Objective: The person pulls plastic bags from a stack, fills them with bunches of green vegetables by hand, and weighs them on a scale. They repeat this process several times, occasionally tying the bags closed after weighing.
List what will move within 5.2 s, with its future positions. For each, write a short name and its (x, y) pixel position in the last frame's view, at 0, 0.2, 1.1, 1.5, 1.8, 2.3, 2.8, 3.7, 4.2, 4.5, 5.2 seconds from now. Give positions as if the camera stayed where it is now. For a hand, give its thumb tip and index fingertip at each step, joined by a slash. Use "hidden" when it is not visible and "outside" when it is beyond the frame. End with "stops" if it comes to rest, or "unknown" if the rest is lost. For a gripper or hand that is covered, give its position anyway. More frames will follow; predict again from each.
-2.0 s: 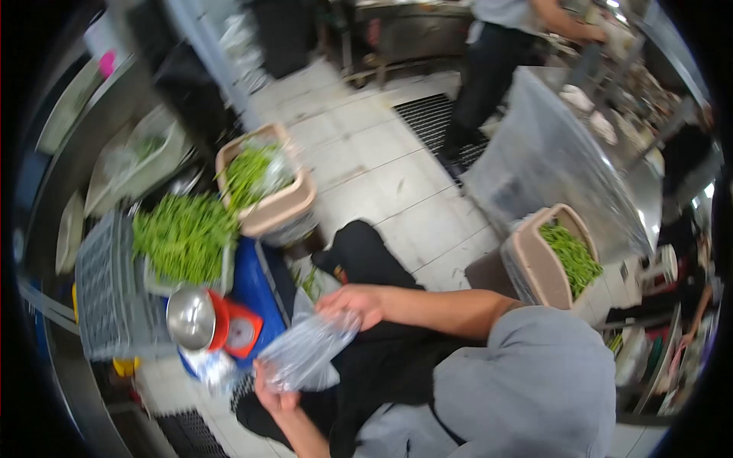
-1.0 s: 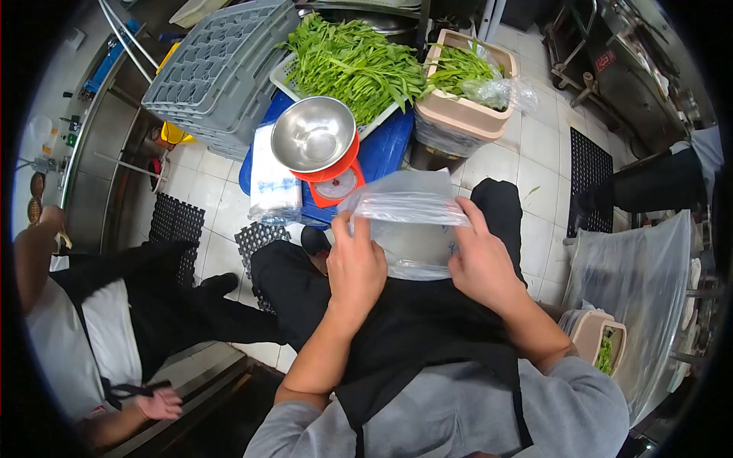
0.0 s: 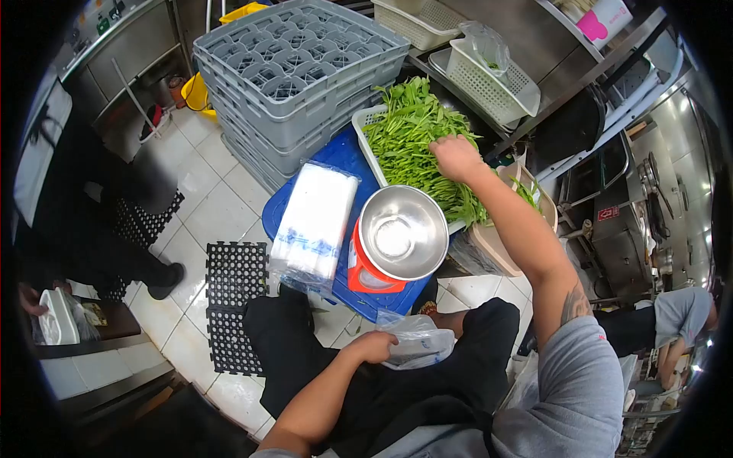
right hand: (445, 157)/(440, 153) (453, 157)/(443, 152) (452, 168)/(428, 134) (458, 166)/(423, 129) (455, 159)/(430, 133) (452, 162)/(430, 132) (461, 182)/(462, 168) (452, 164)/(441, 156) (455, 167)/(419, 134) (452, 164)/(436, 141) (461, 158)/(449, 135)

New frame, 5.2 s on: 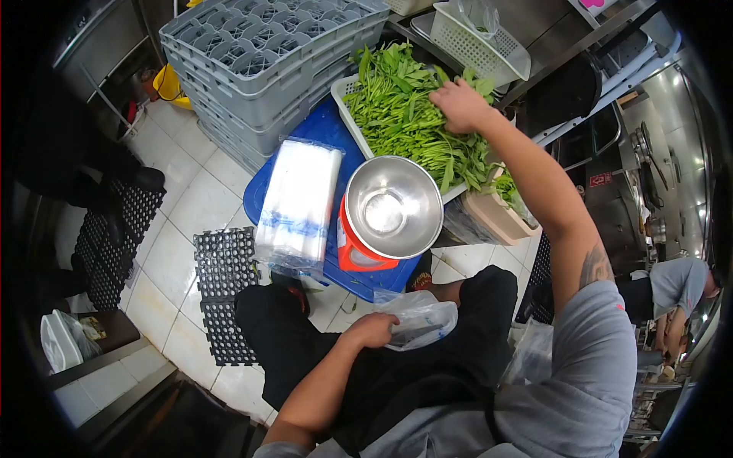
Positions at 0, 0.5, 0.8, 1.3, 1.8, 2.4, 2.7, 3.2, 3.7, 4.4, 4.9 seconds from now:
clear plastic bag: (420, 319) (421, 320) (422, 325) (313, 320) (407, 140) (406, 144) (410, 166) (416, 119) (547, 348) (417, 430) (472, 332)
bunch of leafy green vegetables: hidden hidden (456, 147) (489, 127) (483, 124) (475, 130) (488, 117) (553, 119) (586, 295) (504, 359) (518, 389)
left hand: (384, 334)/(396, 323) (384, 334)/(395, 322) (385, 338)/(397, 324) (243, 260)/(213, 262) (451, 101)/(434, 86) (444, 118)/(423, 104) (423, 131)/(418, 124) (454, 81)/(441, 60) (605, 288)/(599, 259) (423, 399)/(432, 376) (478, 308)/(467, 299)
right hand: (451, 124)/(437, 101) (442, 155)/(430, 122) (446, 149)/(433, 127) (482, 113)/(476, 85) (478, 102)/(477, 81) (468, 102)/(472, 85) (490, 92)/(493, 76) (581, 97)/(582, 87) (600, 272)/(604, 231) (535, 332)/(529, 312) (548, 352)/(536, 327)

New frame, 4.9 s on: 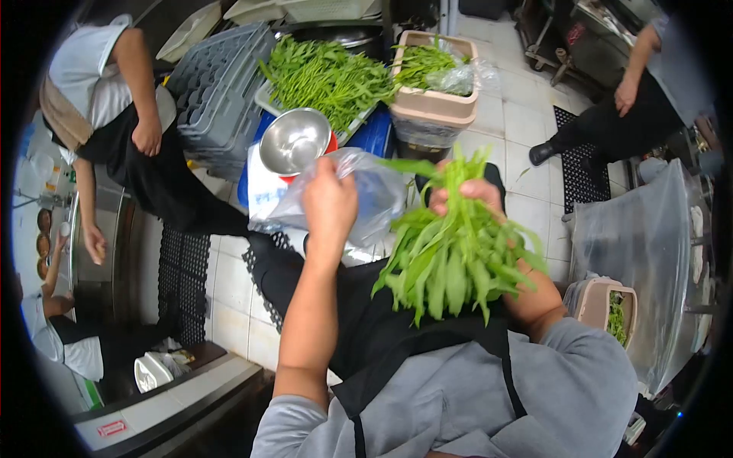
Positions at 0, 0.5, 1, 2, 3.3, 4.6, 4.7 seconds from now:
clear plastic bag: (364, 197) (382, 149) (376, 135) (344, 157) (426, 154) (401, 222) (401, 220)
bunch of leafy green vegetables: (456, 246) (431, 241) (420, 193) (392, 185) (419, 157) (399, 220) (399, 220)
left hand: (346, 171)/(334, 169) (427, 180)/(420, 168) (385, 198)/(384, 180) (382, 201)/(375, 201) (396, 160)/(386, 150) (369, 253)/(361, 259) (341, 252)/(335, 258)
right hand: (463, 186)/(437, 166) (410, 196)/(401, 194) (403, 161)/(394, 159) (377, 152)/(373, 151) (411, 136)/(410, 131) (411, 221)/(417, 209) (422, 214)/(435, 206)

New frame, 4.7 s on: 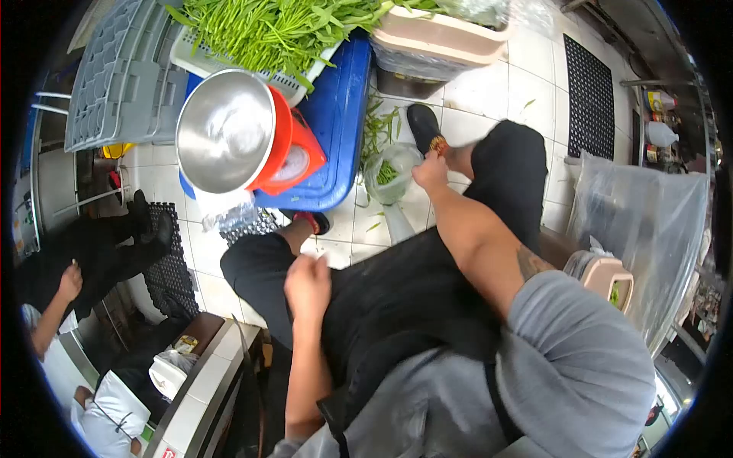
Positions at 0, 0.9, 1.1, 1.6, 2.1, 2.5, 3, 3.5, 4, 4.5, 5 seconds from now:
clear plastic bag: (389, 174) (455, 107) (643, 98) (477, 132) (407, 219) (363, 246) (374, 218) (367, 219) (369, 219) (371, 218) (372, 214)
bunch of leafy green vegetables: (386, 174) (439, 128) (643, 116) (451, 157) (395, 208) (360, 239) (368, 224) (331, 226) (334, 222) stops
bunch of leafy green vegetables: hidden hidden hidden hidden hidden hidden hidden hidden (310, 5) outside outside
left hand: (322, 259)/(317, 267) (378, 243)/(373, 234) (376, 247)/(371, 236) (351, 242)/(344, 234) (378, 227)/(361, 214) (345, 235)/(354, 230) (351, 219)/(355, 218) (356, 212)/(360, 212) (357, 214)/(362, 213) (358, 212)/(360, 210) (360, 210)/(364, 207)
right hand: (416, 167)/(431, 153) (556, 83)/(525, 75) unknown

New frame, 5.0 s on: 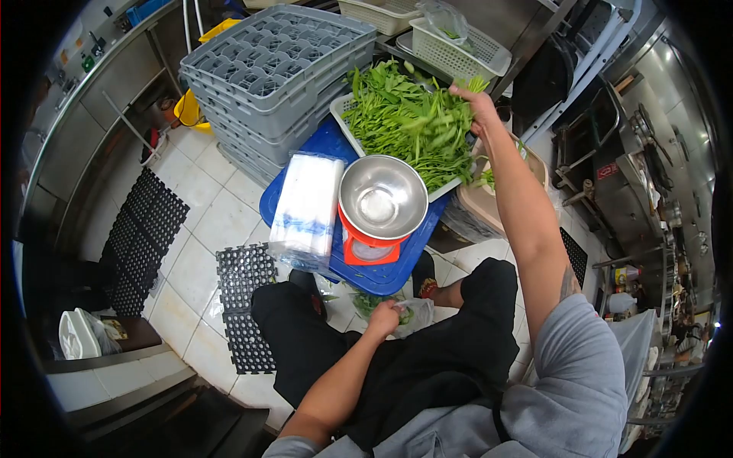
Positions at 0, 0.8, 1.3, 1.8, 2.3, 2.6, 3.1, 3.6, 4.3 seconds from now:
clear plastic bag: (407, 313) (405, 313) (406, 313) (406, 313) (406, 313) (407, 314) (415, 320) (445, 318) (446, 340)
bunch of leafy green vegetables: (373, 305) (374, 305) (373, 306) (372, 306) (372, 306) (373, 306) (409, 320) (423, 306) (438, 341)
bunch of leafy green vegetables: (449, 118) (444, 141) (448, 141) (454, 139) (471, 111) (477, 105) (531, 152) (530, 303) (501, 297)
left hand: (400, 306)/(400, 307) (401, 307)/(397, 305) (400, 306)/(398, 306) (401, 307)/(398, 305) (401, 306)/(398, 305) (402, 304)/(398, 304) (417, 299)/(410, 307) (485, 285)/(484, 252) (474, 287)/(469, 291)
right hand: (451, 85)/(451, 86) (423, 132)/(441, 107) (436, 124)/(443, 104) (445, 121)/(442, 101) (465, 85)/(461, 82) (480, 76)/(477, 76) (551, 122)/(544, 100) (542, 277)/(536, 256) (505, 278)/(500, 250)

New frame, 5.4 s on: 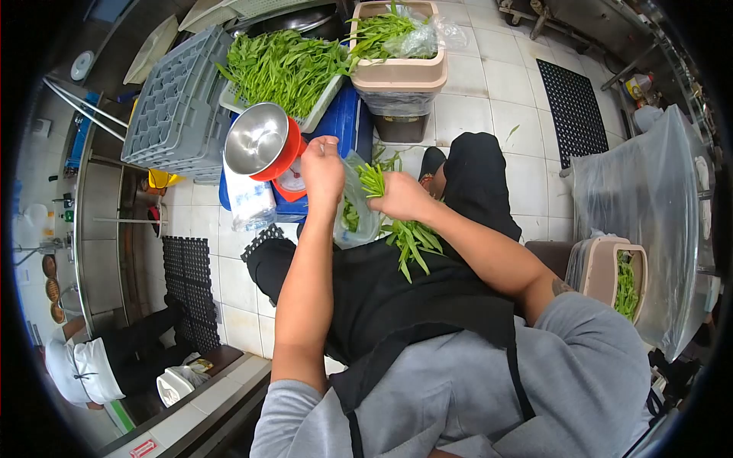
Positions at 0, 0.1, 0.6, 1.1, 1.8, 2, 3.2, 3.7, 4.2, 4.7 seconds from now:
clear plastic bag: (356, 206) (360, 194) (372, 176) (386, 152) (387, 170) (388, 199) (356, 179) (226, 131) (240, 139) (238, 154)
bunch of leafy green vegetables: (349, 213) (353, 203) (369, 176) hidden hidden hidden hidden hidden hidden hidden
bunch of leafy green vegetables: (401, 223) (406, 211) (418, 159) (429, 199) (385, 166) (392, 185) (361, 177) (235, 126) (249, 135) (247, 151)
left hand: (332, 139)/(334, 143) (330, 137)/(332, 142) (355, 139)/(353, 139) (371, 137)/(374, 142) (378, 167)/(382, 170) (365, 158)/(378, 161) (328, 142)/(315, 133) (172, 150)/(186, 135) (193, 158)/(209, 146) (195, 180)/(202, 177)
right hand: (370, 205)/(378, 190) (379, 188)/(383, 177) (381, 127)/(390, 123) (398, 164)/(388, 170) (382, 159)/(377, 161) (382, 185)/(383, 179) (288, 110)/(285, 107) (390, 164)/(389, 166) (400, 173)/(402, 171) (399, 176)/(401, 173)

